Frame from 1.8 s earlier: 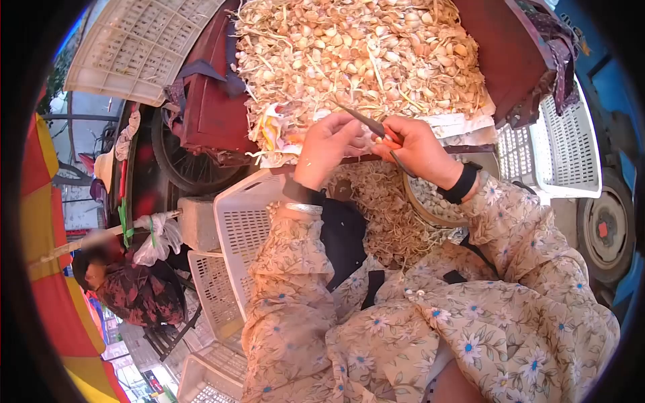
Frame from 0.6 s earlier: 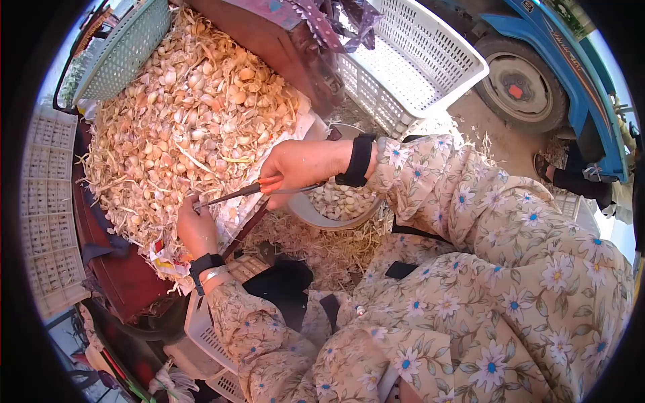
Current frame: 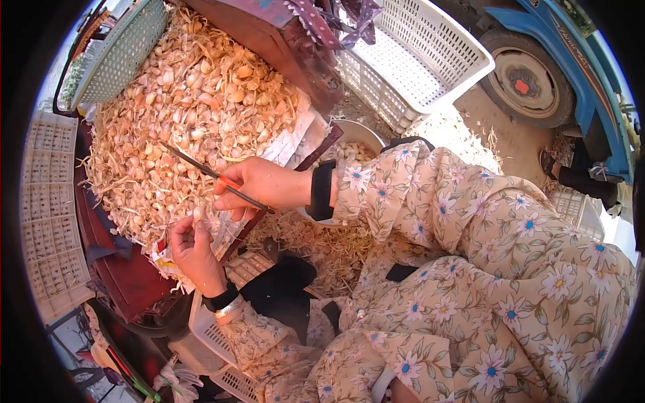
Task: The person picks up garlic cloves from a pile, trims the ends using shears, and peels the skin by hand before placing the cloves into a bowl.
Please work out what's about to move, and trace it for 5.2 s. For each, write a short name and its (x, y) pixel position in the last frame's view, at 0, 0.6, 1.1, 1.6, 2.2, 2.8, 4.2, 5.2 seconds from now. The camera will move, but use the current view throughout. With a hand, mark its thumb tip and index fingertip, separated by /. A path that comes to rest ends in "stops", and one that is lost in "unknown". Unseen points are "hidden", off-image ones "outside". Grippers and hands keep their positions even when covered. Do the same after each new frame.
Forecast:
orange-handled shears: (217, 176) (219, 171) (233, 159) (234, 171) (282, 177) (255, 149) hidden (118, 254)
dry garlic stalk: hidden (182, 225) (241, 266) hidden hidden hidden hidden hidden
left hand: (198, 220)/(191, 216) (186, 234)/(178, 235) (217, 263)/(212, 260) (195, 217)/(191, 215) (197, 220)/(191, 219) (195, 205)/(193, 193) (181, 196)/(184, 192) (177, 197)/(180, 191)
right hand: (216, 206)/(220, 198) (214, 201)/(215, 199) (236, 195)/(237, 193) (246, 202)/(243, 199) (313, 190)/(310, 187) (269, 179)/(277, 170) unknown

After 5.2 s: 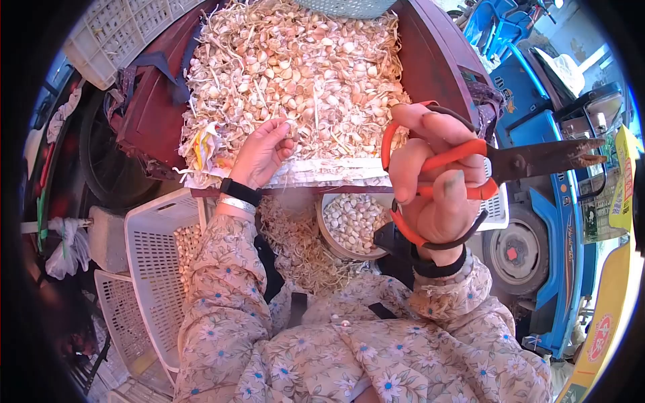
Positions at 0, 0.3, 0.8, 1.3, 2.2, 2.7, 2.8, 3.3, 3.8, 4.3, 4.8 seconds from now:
orange-handled shears: (489, 163) (350, 158) (345, 157) (363, 146) (318, 188) (317, 198) (311, 207) (354, 161) (359, 153) (365, 146) (372, 152)
plump garlic clove: (288, 125) (289, 127) (305, 131) (318, 139) (261, 176) (265, 187) (254, 198) hidden hidden hidden hidden
left hand: (284, 125)/(287, 123) (279, 123)/(285, 118) (303, 130)/(303, 122) (314, 138)/(317, 130) (269, 173)/(261, 165) (276, 187)/(269, 179) (264, 198)/(257, 192) (210, 189)/(213, 181) (283, 151)/(280, 144) (272, 158)/(270, 151) (264, 162)/(273, 152)
right hand: (458, 187)/(426, 106) (334, 174)/(358, 165) (333, 170)/(357, 164) (357, 145)/(346, 172) (311, 206)/(326, 188) (308, 213)/(324, 199) (304, 222)/(323, 209) (345, 157)/(340, 181) (352, 152)/(346, 175) (358, 149)/(353, 174) (364, 146)/(359, 176)

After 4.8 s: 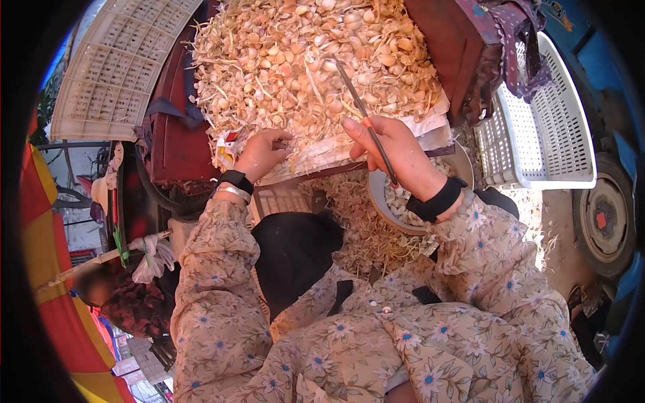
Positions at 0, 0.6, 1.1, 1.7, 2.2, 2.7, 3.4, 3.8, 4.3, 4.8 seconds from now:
orange-handled shears: (367, 121) (355, 125) (357, 128) (350, 136) (350, 135) (347, 137) (346, 138) (346, 137) (342, 138) (337, 144)
small garlic piece with loose skin: hidden (285, 128) (232, 163) hidden hidden hidden hidden hidden hidden hidden
left hand: (284, 153)/(292, 140) (287, 136)/(289, 129) (226, 159)/(225, 151) (271, 152)/(263, 136) (259, 151)/(260, 141) (270, 160)/(268, 149) (261, 161)/(261, 156) (264, 152)/(261, 149) (277, 144)/(273, 137) (276, 149)/(271, 143)
right hand: (347, 119)/(363, 152) (337, 128)/(354, 155) (336, 129)/(354, 154) (331, 142)/(352, 164) (330, 141)/(350, 162) (327, 142)/(347, 163) (327, 144)/(348, 165) (327, 144)/(349, 164) (325, 146)/(348, 167) (322, 163)/(349, 162)

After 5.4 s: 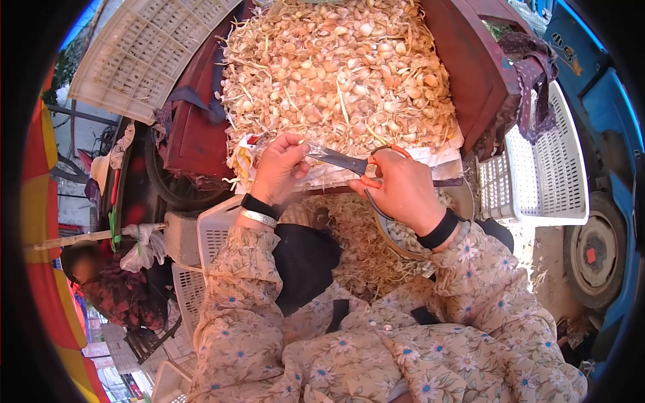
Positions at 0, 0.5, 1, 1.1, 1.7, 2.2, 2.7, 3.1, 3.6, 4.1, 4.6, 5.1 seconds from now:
orange-handled shears: (363, 167) (364, 171) (363, 174) (363, 173) (365, 164) (357, 177) (351, 187) (346, 199) (353, 188) (361, 177) (364, 177) (388, 152)
garlic clove with papery skin: (304, 147) (307, 157) (308, 159) (308, 159) (327, 176) (327, 197) (270, 196) (221, 236) hidden hidden hidden hidden
left hand: (306, 146)/(304, 140) (316, 160)/(312, 152) (312, 163)/(311, 154) (313, 164)/(311, 154) (327, 177)/(326, 169) (331, 199)/(328, 192) (263, 195)/(262, 193) (216, 234)/(217, 233) (239, 211)/(238, 205) (291, 147)/(290, 142) (287, 151)/(285, 145) (319, 121)/(319, 107)
right hand: (357, 185)/(377, 166) (356, 187)/(377, 171) (355, 191)/(376, 173) (355, 190)/(375, 174) (342, 186)/(350, 180) (337, 205)/(334, 199) (336, 219)/(338, 211) (332, 220)/(341, 221) (340, 206)/(352, 210) (346, 192)/(359, 200) (348, 193)/(362, 201) (369, 164)/(376, 174)

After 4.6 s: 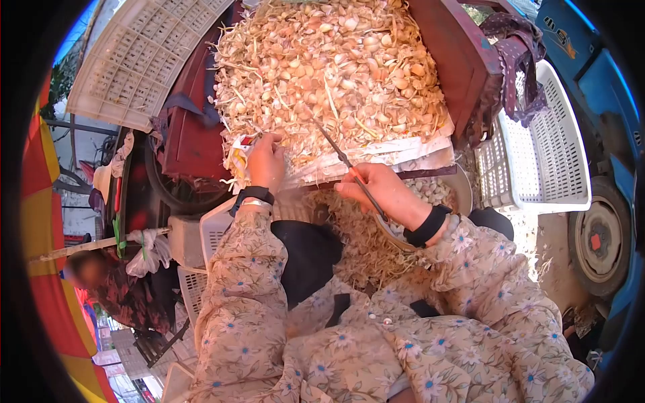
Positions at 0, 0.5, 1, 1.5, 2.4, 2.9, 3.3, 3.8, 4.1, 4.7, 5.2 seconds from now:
orange-handled shears: (352, 169) (374, 143) (371, 148) (371, 148) (385, 128) (405, 167) (398, 151) (392, 154) (390, 139) (387, 145) (403, 134)
garlic clove with tan skin: hidden hidden hidden (299, 124) (343, 149) (341, 148) (340, 151) hidden hidden hidden hidden
slender white garlic clove: hidden hidden hidden hidden hidden hidden hidden hidden hidden (303, 116) (363, 180)
left hand: (280, 149)/(278, 143) (309, 117)/(310, 104) (308, 127)/(300, 106) (302, 131)/(297, 118) (346, 152)/(344, 144) (340, 150)/(344, 131) (341, 152)/(334, 121) (239, 237)/(241, 234) (276, 135)/(280, 132) (304, 120)/(298, 117) (356, 185)/(363, 167)
right hand: (337, 186)/(351, 193) (355, 156)/(364, 166) (354, 163)/(364, 171) (354, 165)/(368, 174) (362, 138)/(364, 142) (396, 194)/(405, 185) (381, 170)/(398, 163) (378, 174)/(396, 167) (372, 151)/(389, 159) (370, 160)/(384, 163) (381, 142)/(393, 154)

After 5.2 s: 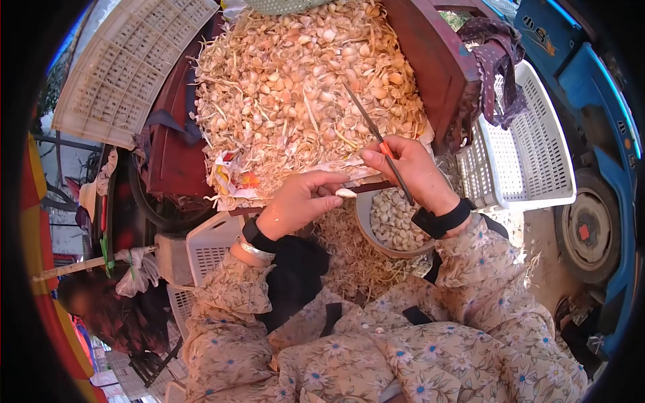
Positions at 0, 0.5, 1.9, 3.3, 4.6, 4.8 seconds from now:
orange-handled shears: (383, 145) (373, 147) (357, 161) (391, 131) (395, 124) (392, 123)
cream garlic clove: hidden hidden (287, 140) (334, 165) hidden hidden
left hand: (338, 198)/(344, 179) (285, 137)/(281, 132) (279, 129)/(287, 134) (341, 168)/(344, 159) (305, 126)/(305, 120) (292, 132)/(293, 126)
right hand: (361, 154)/(374, 166) (355, 158)/(372, 168) (347, 180)/(368, 169) (371, 141)/(385, 149) (375, 126)/(379, 142) (373, 128)/(379, 143)

